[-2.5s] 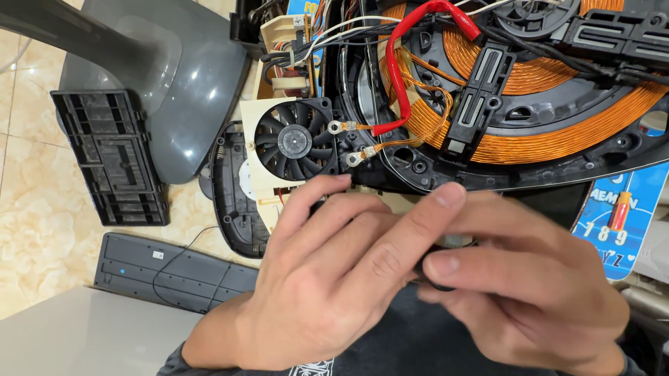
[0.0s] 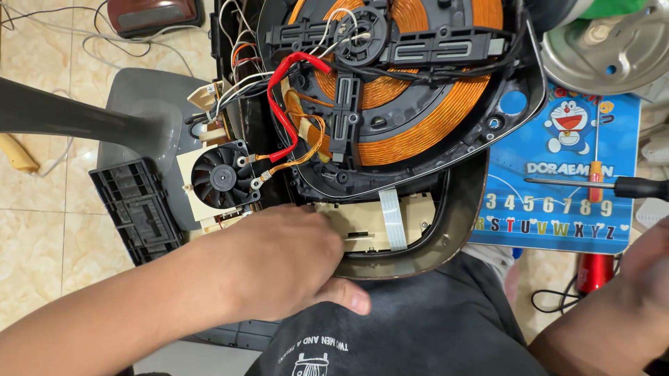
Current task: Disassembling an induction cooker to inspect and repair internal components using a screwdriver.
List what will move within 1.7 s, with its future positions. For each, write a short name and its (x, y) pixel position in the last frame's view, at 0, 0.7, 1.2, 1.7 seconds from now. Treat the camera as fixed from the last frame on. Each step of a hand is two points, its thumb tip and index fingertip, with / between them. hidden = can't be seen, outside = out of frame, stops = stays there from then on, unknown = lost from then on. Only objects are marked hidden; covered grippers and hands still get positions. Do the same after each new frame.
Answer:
left hand: (371, 313)/(308, 272) (313, 251)/(330, 238) (316, 260)/(332, 228) (311, 264)/(333, 231)

